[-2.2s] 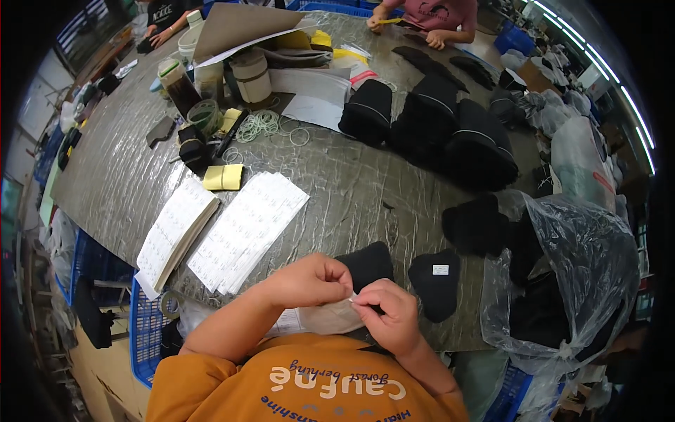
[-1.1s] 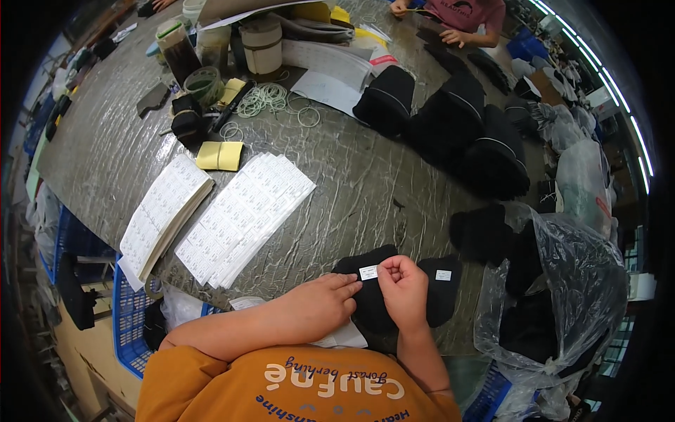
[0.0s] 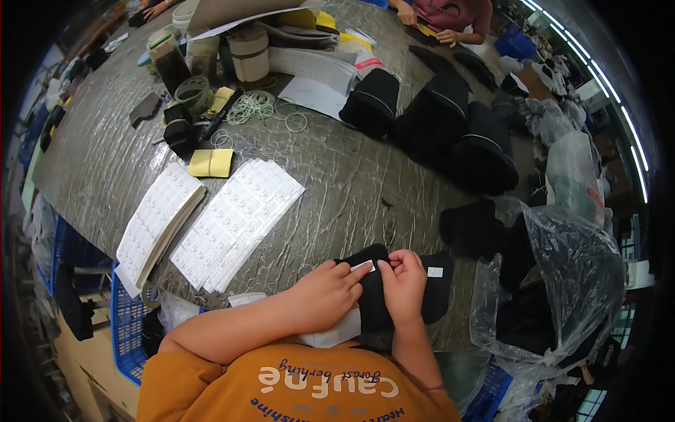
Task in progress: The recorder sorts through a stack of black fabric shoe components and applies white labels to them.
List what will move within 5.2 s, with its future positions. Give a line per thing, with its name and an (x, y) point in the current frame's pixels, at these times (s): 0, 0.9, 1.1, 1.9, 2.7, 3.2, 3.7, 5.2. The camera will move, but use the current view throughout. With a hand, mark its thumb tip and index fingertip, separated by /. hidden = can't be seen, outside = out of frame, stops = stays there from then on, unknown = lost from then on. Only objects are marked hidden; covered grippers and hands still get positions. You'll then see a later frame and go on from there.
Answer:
white label backing sheet: (314, 326) (331, 301) (316, 300) (315, 299) (269, 297) (270, 299) (271, 299) (333, 307)
black fabric shoe piece: (370, 287) (432, 289) (432, 289) (432, 289) (432, 289) (432, 289) (432, 289) hidden
black fabric shoe piece: hidden (387, 270) (387, 270) (387, 270) (357, 285) (358, 286) (362, 288) (432, 289)
small white label: (364, 267) (432, 279) (432, 279) (432, 279) (432, 279) (432, 279) (432, 279) hidden
small white label: hidden hidden hidden (356, 297) (360, 273) (359, 271) (361, 269) (435, 278)
left hand: (348, 303)/(346, 293) (349, 290)/(334, 282) (330, 297)/(328, 285) (316, 285)/(309, 274) (342, 320)/(337, 302) (345, 320)/(335, 306) (346, 317)/(336, 305) (331, 291)/(321, 288)
right hand: (381, 264)/(390, 257) (365, 294)/(373, 281) (355, 294)/(357, 280) (369, 292)/(372, 293) (369, 269)/(371, 270) (369, 267)/(371, 268) (368, 266)/(381, 258) (364, 292)/(369, 292)

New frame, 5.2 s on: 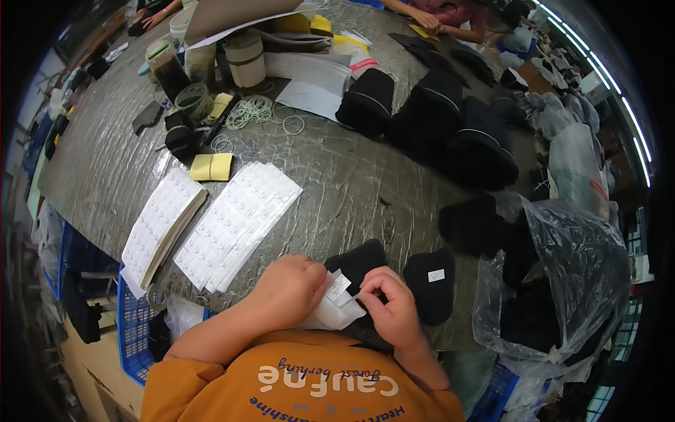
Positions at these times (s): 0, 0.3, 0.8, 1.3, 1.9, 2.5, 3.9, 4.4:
white label backing sheet: (330, 306) (270, 290) (269, 290) (270, 290) (288, 278) (319, 306) (274, 290) (274, 291)
black fabric shoe piece: (358, 269) (360, 286) (360, 286) (360, 287) (364, 291) (433, 282) (436, 289) (436, 289)
small white label: (351, 299) (362, 271) (358, 271) (357, 268) (364, 265) (443, 274) (442, 280) (442, 280)
left hand: (328, 290)/(318, 288) (329, 313)/(326, 302) (332, 317)/(331, 304) (332, 315)/(333, 302) (341, 298)/(338, 289) (335, 292)/(340, 277) (338, 316)/(333, 302) (336, 313)/(332, 305)
right hand: (361, 290)/(366, 290) (373, 266)/(375, 268) (368, 267)/(370, 269) (367, 264)/(374, 260) (368, 259)/(376, 258) (461, 266)/(467, 261) (369, 268)/(373, 270) (368, 269)/(379, 261)

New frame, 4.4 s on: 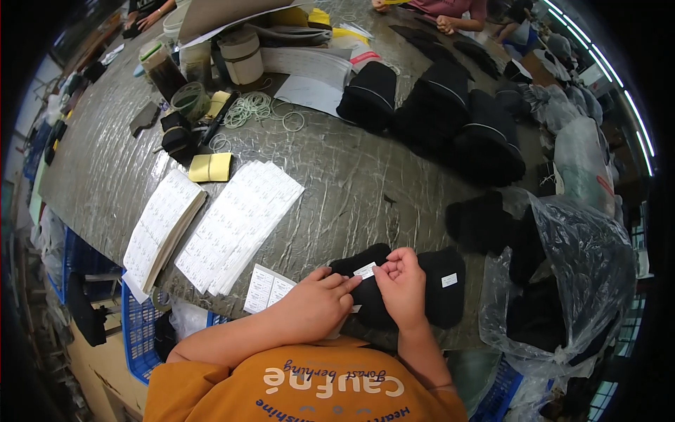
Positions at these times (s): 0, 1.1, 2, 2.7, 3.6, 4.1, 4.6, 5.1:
white label backing sheet: (278, 292) (271, 287) (334, 319) (276, 296) stops
black fabric shoe piece: (367, 288) (403, 280) (447, 288) stops
black fabric shoe piece: hidden (349, 266) (366, 272) (370, 282) stops
small white label: (365, 271) (404, 263) (450, 280) stops
small white label: hidden hidden (362, 298) (375, 268) (371, 271) (386, 264) (401, 257) (402, 266)
left hand: (342, 313)/(337, 306) (333, 303)/(329, 293) (345, 305)/(329, 302) (346, 312)/(334, 300) stops
right hand: (374, 268)/(385, 260) (422, 264)/(428, 266) (375, 294)/(376, 287) (383, 266)/(387, 268) (380, 268)/(384, 273) (386, 266)/(414, 240) (402, 262)/(411, 259) (408, 267)/(413, 267)

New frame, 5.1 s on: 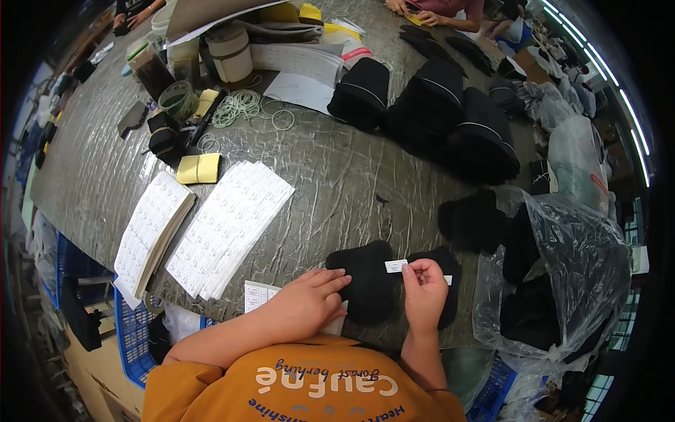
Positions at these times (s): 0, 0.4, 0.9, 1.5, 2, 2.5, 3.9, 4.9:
white label backing sheet: (266, 298) (266, 298) (266, 297) (268, 295) (269, 293) (287, 279) (333, 292) (313, 331)
black fabric shoe piece: (364, 282) (365, 285) (363, 285) (362, 284) (362, 284) (369, 283) (437, 291) (437, 291)
black fabric shoe piece: hidden hidden hidden hidden hidden hidden (368, 260) (358, 279)
small white label: (395, 266) (369, 274) (363, 267) (363, 264) (361, 263) (359, 262) (443, 281) (443, 281)
left hand: (338, 314)/(331, 301) (339, 315)/(337, 297) (339, 316)/(333, 301) (345, 310)/(335, 299) (346, 307)/(336, 297) (357, 301)/(345, 292) (335, 282)/(331, 275) (333, 310)/(328, 301)
right hand: (401, 267)/(406, 267) (378, 274)/(381, 271) (372, 266)/(374, 267) (372, 264)/(381, 262) (374, 263)/(388, 257) (380, 260)/(385, 262) (346, 299)/(355, 283) (362, 285)/(385, 250)

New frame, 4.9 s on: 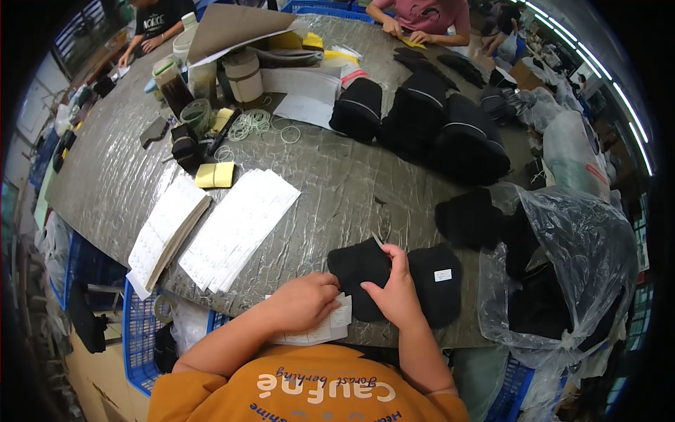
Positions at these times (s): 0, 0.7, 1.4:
white label backing sheet: (316, 327) (329, 332) (334, 332)
black fabric shoe piece: (361, 275) (363, 290) (364, 293)
small white label: (379, 242) (381, 267) (367, 283)
left hand: (336, 306)/(332, 298) (333, 326)/(330, 315) (336, 323)/(335, 314)
right hand: (365, 285)/(385, 248) (383, 278)/(388, 267) (375, 278)/(376, 277)

